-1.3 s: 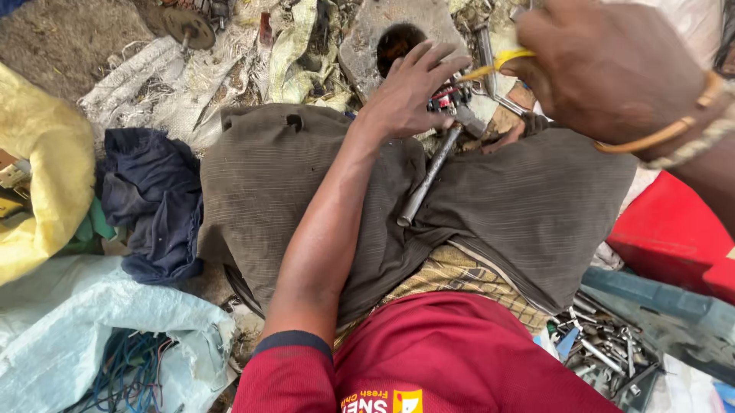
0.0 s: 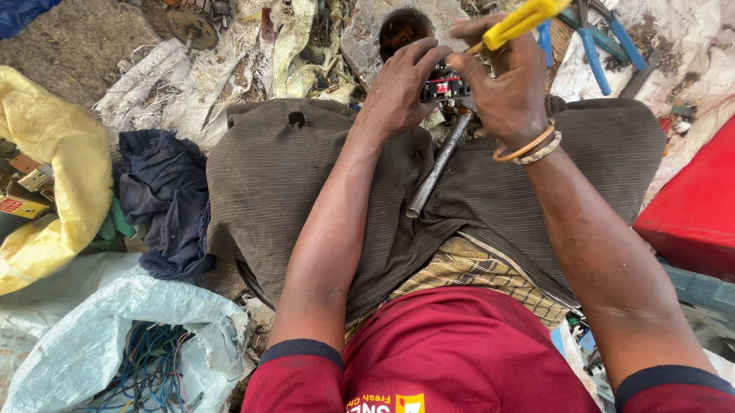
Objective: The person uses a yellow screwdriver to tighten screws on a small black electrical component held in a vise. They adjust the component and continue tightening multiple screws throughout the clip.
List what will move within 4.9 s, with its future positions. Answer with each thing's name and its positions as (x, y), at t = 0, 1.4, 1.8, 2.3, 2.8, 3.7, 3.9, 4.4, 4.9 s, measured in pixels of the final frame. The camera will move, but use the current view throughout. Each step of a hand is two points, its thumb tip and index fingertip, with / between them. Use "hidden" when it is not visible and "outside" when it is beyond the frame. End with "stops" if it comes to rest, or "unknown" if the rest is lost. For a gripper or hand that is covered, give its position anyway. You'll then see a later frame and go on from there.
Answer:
yellow-handled screwdriver: (494, 38) (485, 31) (484, 37) (480, 25) (477, 25) (485, 16) (484, 29) (463, 45) (450, 59)
small black electrical component: (444, 88) (434, 80) (431, 81) (434, 81) (432, 74) (445, 81) (442, 83) (430, 69) (419, 67)
left hand: (433, 108)/(447, 47) (424, 107)/(436, 40) (421, 106)/(436, 43) (447, 112)/(437, 42) (449, 88)/(434, 38) (460, 105)/(448, 20) (459, 111)/(444, 17) (441, 103)/(413, 15) (429, 106)/(419, 27)
right hand: (453, 58)/(470, 29) (453, 48)/(469, 18) (450, 54)/(463, 21) (443, 50)/(461, 26) (447, 49)/(459, 16) (462, 33)/(474, 4) (474, 31)/(482, 5) (451, 57)/(463, 40) (444, 65)/(454, 39)

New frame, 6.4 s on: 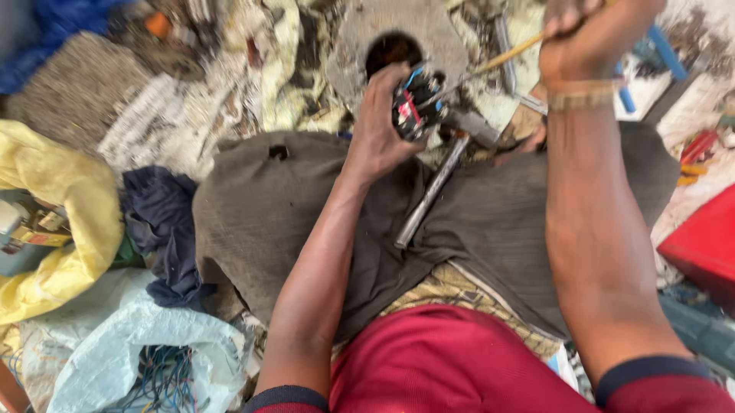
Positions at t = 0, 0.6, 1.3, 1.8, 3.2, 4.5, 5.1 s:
yellow-handled screwdriver: hidden (495, 126) (474, 126) (484, 145) (460, 119) hidden (457, 131)
left hand: (428, 138)/(406, 69) (415, 146)/(438, 111) (417, 146)/(438, 108) (418, 146)/(440, 110) (418, 152)/(445, 108) (401, 135)/(441, 99) (401, 144)/(424, 75)

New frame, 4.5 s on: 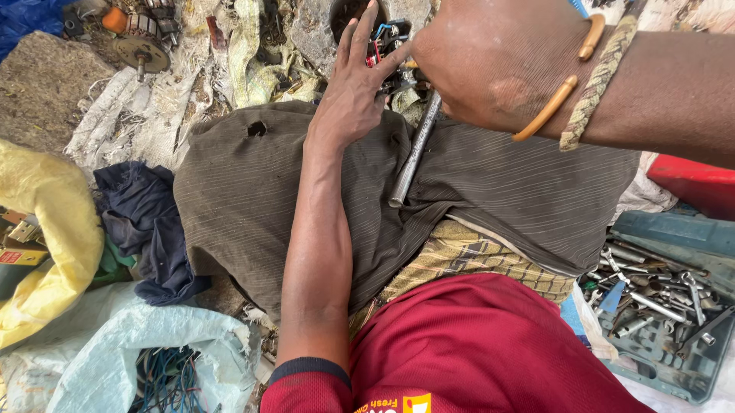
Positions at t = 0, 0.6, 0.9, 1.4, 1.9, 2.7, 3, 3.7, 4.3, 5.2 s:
yellow-handled screwdriver: hidden (433, 55) (495, 30) (418, 16) (434, 27) (452, 8) (453, 8) (450, 7) (437, 13) outside
left hand: (379, 95)/(412, 46) (380, 101)/(391, 17) (373, 88)/(411, 13) (403, 86)/(416, 32) (391, 99)/(396, 16) (393, 91)/(406, 37) (392, 88)/(408, 40) (391, 89)/(408, 38) (407, 97)/(396, 17) (395, 91)/(409, 43)
right hand: (459, 76)/(447, 48) (486, 69)/(473, 31) (522, 37)/(471, 20) (453, 31)/outside (459, 32)/outside (410, 33)/(426, 1) (416, 32)/(429, 2) (414, 34)/(424, 5) outside outside

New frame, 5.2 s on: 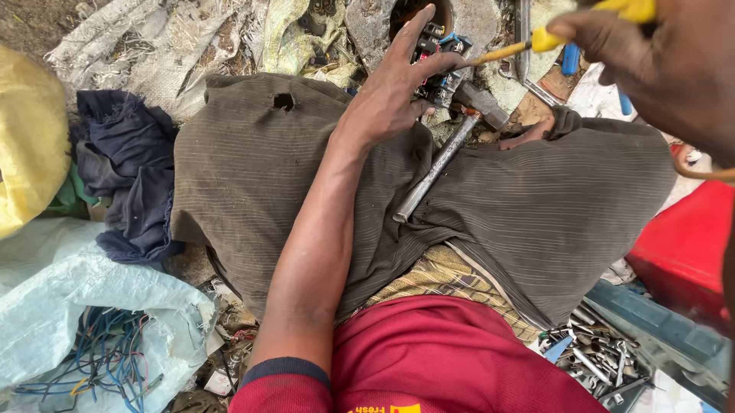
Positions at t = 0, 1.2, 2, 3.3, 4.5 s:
yellow-handled screwdriver: (534, 44) (508, 60) (516, 62) (510, 67) (514, 85)
left hand: (428, 104)/(461, 64) (429, 100)/(465, 60) (426, 99)/(465, 63) (427, 99)/(467, 58) (413, 94)/(453, 11)
right hand: (579, 38)/(589, 33) (555, 73)/(537, 55) (554, 85)/(565, 67) (545, 78)/(552, 56) (558, 70)/(549, 28)

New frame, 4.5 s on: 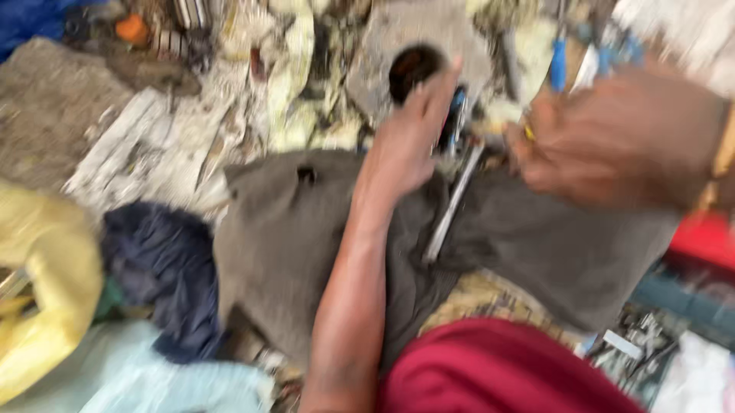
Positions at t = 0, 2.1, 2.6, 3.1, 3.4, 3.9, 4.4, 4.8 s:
yellow-handled screwdriver: (527, 132) hidden (510, 150) (510, 152) (495, 153) (485, 164) stops
small black electrical component: (449, 115) (453, 72) (413, 80) (406, 74) stops
left hand: (421, 140)/(454, 68) (428, 67)/(452, 38) (420, 72)/(419, 35) (417, 99)/(383, 29) (420, 98)/(383, 29) (425, 109)/(381, 27) (413, 108)/(393, 25) (427, 99)/(384, 34)

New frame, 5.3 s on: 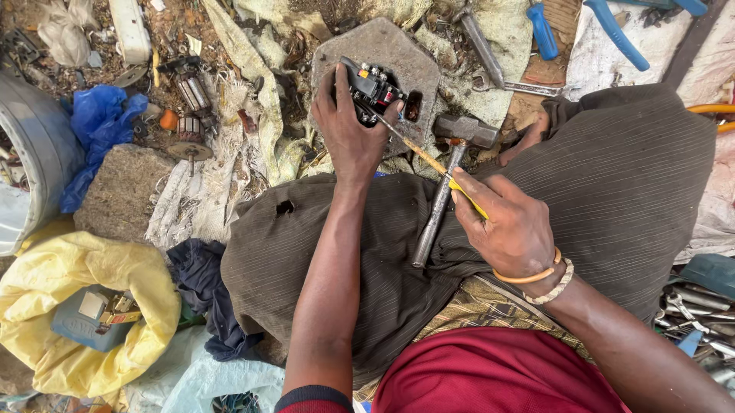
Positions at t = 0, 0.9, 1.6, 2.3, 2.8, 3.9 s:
yellow-handled screwdriver: (436, 165) (448, 151) (432, 165) (437, 158) stops
left hand: (405, 107)/(340, 67) (404, 109)/(344, 67) (401, 111)/(339, 76) (401, 111)/(343, 78) (399, 110)/(345, 75) (393, 128)/(344, 67)
right hand: (458, 200)/(456, 172) (468, 177)/(465, 154) (448, 188)/(452, 178) (451, 180)/(444, 155) (462, 195)/(444, 165) (451, 172)/(442, 151)

